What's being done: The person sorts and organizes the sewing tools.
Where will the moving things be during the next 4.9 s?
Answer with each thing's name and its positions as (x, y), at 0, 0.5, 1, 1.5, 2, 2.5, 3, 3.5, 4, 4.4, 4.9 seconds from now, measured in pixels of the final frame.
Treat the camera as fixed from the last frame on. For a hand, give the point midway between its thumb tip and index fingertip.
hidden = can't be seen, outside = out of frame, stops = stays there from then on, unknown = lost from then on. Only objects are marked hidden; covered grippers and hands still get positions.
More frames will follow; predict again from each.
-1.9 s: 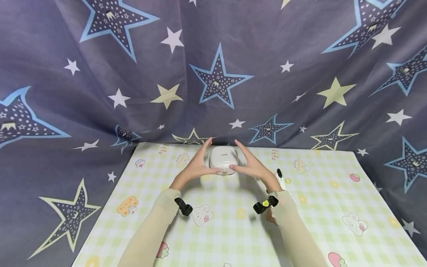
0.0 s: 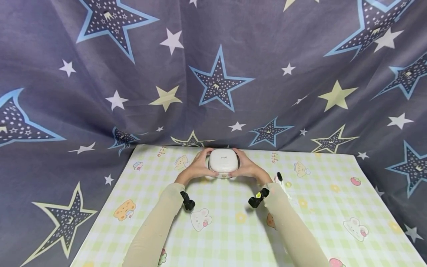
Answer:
white sewing box with hinged lid: (223, 162) (223, 162) (224, 168) (227, 172) stops
left hand: (211, 161) (213, 161) (213, 166) (216, 171) stops
right hand: (226, 161) (224, 161) (226, 165) (229, 171) (227, 171) (227, 172) stops

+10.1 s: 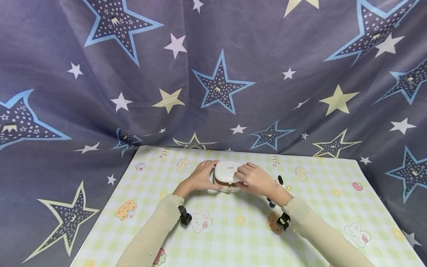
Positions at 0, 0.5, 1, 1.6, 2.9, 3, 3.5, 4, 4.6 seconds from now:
right hand: (231, 178) (232, 165) (234, 153) (235, 146) stops

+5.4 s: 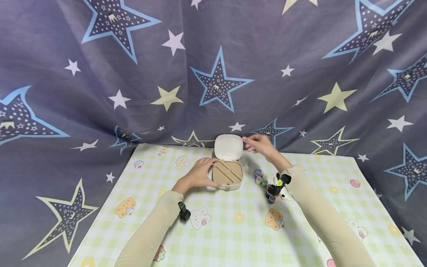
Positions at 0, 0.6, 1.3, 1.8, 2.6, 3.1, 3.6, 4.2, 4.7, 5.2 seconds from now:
right hand: (239, 139) (236, 147) (228, 160) (224, 167) (221, 170) stops

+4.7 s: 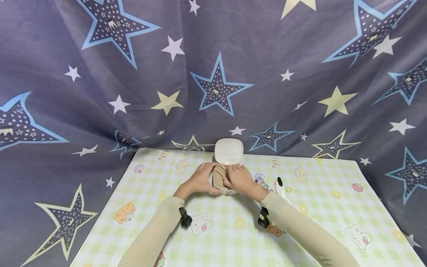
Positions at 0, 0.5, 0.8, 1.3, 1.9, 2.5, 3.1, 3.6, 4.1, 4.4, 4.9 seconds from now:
tan insert tray with diagonal dividers: (224, 177) (224, 177) (224, 178) (224, 177) (225, 178) (224, 176) (230, 171) (251, 158) (279, 154) (291, 159) (295, 168)
right hand: (222, 175) (221, 175) (221, 175) (221, 175) (221, 174) (222, 173) (229, 167) (248, 154) (275, 150) (287, 156) (290, 162)

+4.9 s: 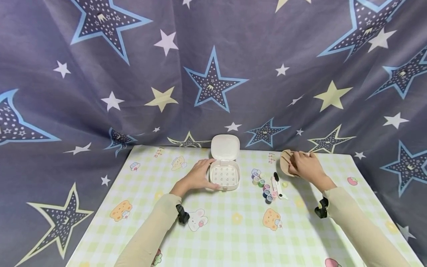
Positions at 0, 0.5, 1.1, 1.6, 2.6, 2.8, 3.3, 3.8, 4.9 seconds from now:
right hand: (286, 158) (287, 163) (286, 166) (285, 167) (286, 167) (285, 167) (285, 166) (273, 155) (255, 191)

